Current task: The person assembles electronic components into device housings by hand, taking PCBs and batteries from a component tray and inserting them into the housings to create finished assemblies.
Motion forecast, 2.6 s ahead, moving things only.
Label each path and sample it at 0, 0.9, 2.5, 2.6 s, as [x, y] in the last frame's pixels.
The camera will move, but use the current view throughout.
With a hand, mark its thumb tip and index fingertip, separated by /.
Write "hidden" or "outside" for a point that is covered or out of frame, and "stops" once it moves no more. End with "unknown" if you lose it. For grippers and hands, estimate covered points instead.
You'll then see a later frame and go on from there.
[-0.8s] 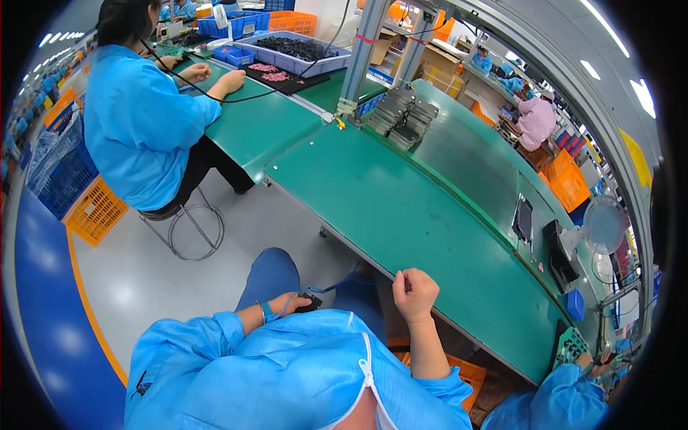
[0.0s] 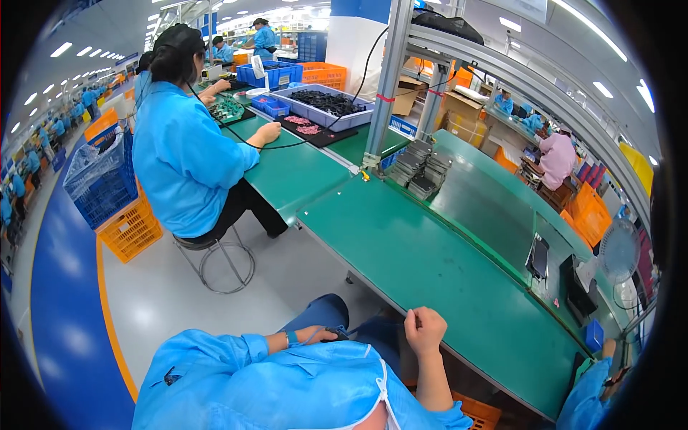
small flat black device part: [337, 335] [342, 329] [346, 319] [346, 319]
left hand: [337, 337]/[339, 344] [342, 325]/[347, 334] [347, 313]/[356, 325] [347, 313]/[356, 326]
right hand: [412, 314]/[414, 320] [412, 305]/[414, 311] [410, 297]/[412, 299] [409, 297]/[411, 298]

